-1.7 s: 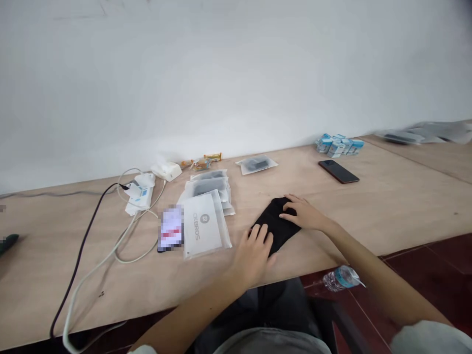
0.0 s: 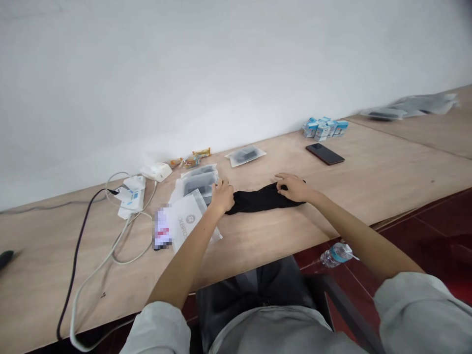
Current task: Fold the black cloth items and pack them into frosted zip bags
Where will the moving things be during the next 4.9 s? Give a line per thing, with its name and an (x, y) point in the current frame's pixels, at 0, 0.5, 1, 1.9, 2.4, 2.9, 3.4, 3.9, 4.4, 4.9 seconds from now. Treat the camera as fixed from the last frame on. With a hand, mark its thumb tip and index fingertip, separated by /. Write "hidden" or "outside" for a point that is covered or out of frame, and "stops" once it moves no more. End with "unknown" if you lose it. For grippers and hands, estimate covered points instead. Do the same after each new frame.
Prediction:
black cloth: (264, 199) (269, 218) (264, 207) (263, 189) (268, 191) (268, 191) (269, 196) stops
left hand: (232, 196)/(232, 194) (238, 208)/(237, 205) (234, 187)/(230, 186) (242, 200)/(237, 199) (239, 195)/(241, 194) (241, 198)/(245, 198) (243, 229)/(245, 227) (258, 217)/(252, 201) (258, 217)/(253, 204) (246, 229)/(247, 226)

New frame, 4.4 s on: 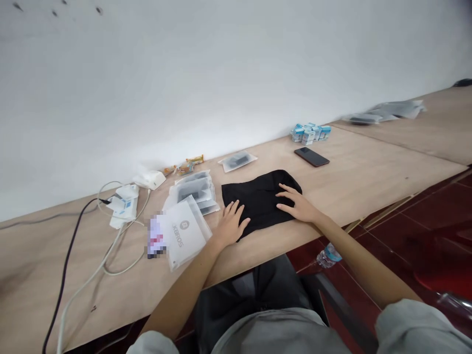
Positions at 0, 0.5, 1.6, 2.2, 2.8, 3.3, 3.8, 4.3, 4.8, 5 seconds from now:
black cloth: (260, 201) (260, 200) (260, 198) (261, 200) (257, 197) (260, 197) (261, 198) (252, 208) (257, 207) (261, 206)
left hand: (250, 220)/(246, 207) (239, 232)/(241, 229) (239, 226)/(234, 217) (231, 222)/(232, 224) (226, 198)/(222, 196) (238, 206)/(231, 205) (239, 204)/(231, 207) (222, 207)/(216, 213) unknown
right hand: (278, 207)/(275, 199) (290, 217)/(287, 213) (286, 218)/(280, 204) (290, 205)/(289, 205) (272, 179)/(272, 175) (273, 194)/(268, 191) (277, 192)/(272, 189) (269, 196)/(270, 196) (270, 201)/(268, 199) (270, 201)/(269, 199)

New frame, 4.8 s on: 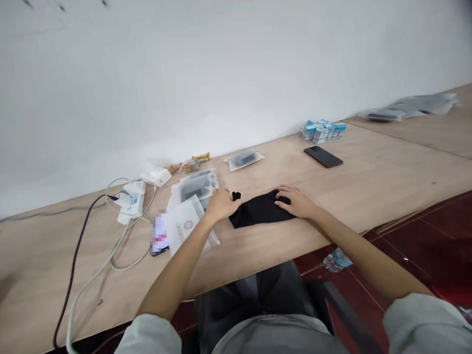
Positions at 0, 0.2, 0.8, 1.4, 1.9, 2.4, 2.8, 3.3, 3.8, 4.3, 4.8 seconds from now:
black cloth: (263, 208) (267, 208) (265, 210) (257, 210) (272, 213) (261, 213) (255, 205) (252, 209) (281, 206) (287, 200) (287, 200)
frosted zip bag with logo: (190, 227) (190, 227) (190, 227) (190, 227) (190, 227) (190, 227) (190, 227) (187, 232) (226, 196) (252, 195) (241, 194)
right hand: (276, 202)/(275, 201) (277, 202)/(275, 200) (257, 210)/(251, 205) (279, 191)/(277, 186) (286, 191)/(282, 189) (260, 218)/(258, 214) (252, 212)/(258, 204) (244, 213)/(240, 200) (271, 198)/(272, 187) (258, 211)/(243, 209) (248, 210)/(246, 197)

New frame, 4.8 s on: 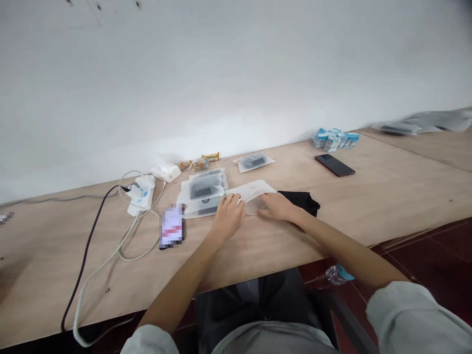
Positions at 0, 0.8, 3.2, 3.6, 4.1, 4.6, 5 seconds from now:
black cloth: (299, 203) (290, 202) hidden (257, 208) (259, 211) (257, 206) (255, 209)
frosted zip bag with logo: (252, 195) (260, 193) (254, 200) (254, 204) (255, 206) (254, 208) (253, 210)
left hand: (242, 207)/(242, 207) (243, 204)/(244, 204) (245, 219)/(245, 220) (242, 224)/(242, 226) (243, 227)/(248, 226) (233, 209)/(237, 211) (239, 211)/(242, 210)
right hand: (258, 212)/(256, 199) (295, 213)/(287, 198) unknown

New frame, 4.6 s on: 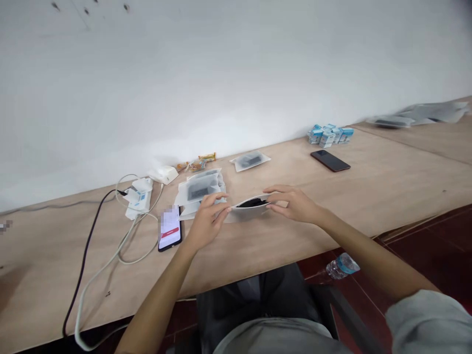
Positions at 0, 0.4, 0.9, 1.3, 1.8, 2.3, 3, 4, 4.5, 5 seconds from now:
black cloth: (251, 205) (250, 208) (247, 212) (244, 214) (242, 215) (243, 214) (243, 214) (244, 204) (250, 207) (253, 222)
frosted zip bag with logo: (249, 206) (249, 209) (245, 212) (244, 212) (245, 210) (246, 209) (245, 209) (239, 205) (248, 207) (250, 220)
left hand: (229, 209)/(233, 210) (235, 210)/(238, 210) (225, 212)/(228, 212) (222, 213)/(224, 212) (225, 212)/(227, 212) (226, 212)/(228, 212) (229, 212)/(231, 211) (204, 199)/(206, 200) (215, 218)/(222, 218) (257, 242)/(252, 219)
right hand: (269, 206)/(265, 205) (258, 209)/(254, 206) (258, 202)/(256, 205) (246, 207)/(245, 212) (239, 206)/(235, 211) (239, 208)/(236, 213) (236, 210)/(230, 215) (273, 185)/(268, 185) (284, 202)/(277, 202) (269, 216)/(269, 214)

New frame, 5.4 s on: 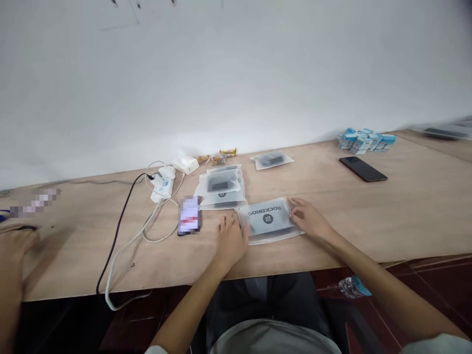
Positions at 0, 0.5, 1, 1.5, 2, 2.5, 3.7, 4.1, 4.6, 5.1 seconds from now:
black cloth: (270, 220) (258, 213) hidden hidden hidden hidden hidden hidden hidden hidden
frosted zip bag with logo: (268, 220) (256, 212) (228, 172) (221, 170) stops
frosted zip bag containing black cloth: (271, 159) (271, 159) (271, 159) (271, 159) (271, 159) (269, 158) (278, 185) (278, 205) (280, 205) (285, 205)
left hand: (248, 225)/(243, 228) (227, 216)/(228, 220) unknown
right hand: (290, 215)/(292, 221) (282, 206)/(283, 211) (239, 170)/(239, 172) (262, 183)/(260, 182) (271, 197)/(269, 191) (271, 175)/(270, 170) (278, 196)/(275, 197) (276, 212)/(272, 213) (305, 208)/(300, 206) (312, 200)/(309, 201)

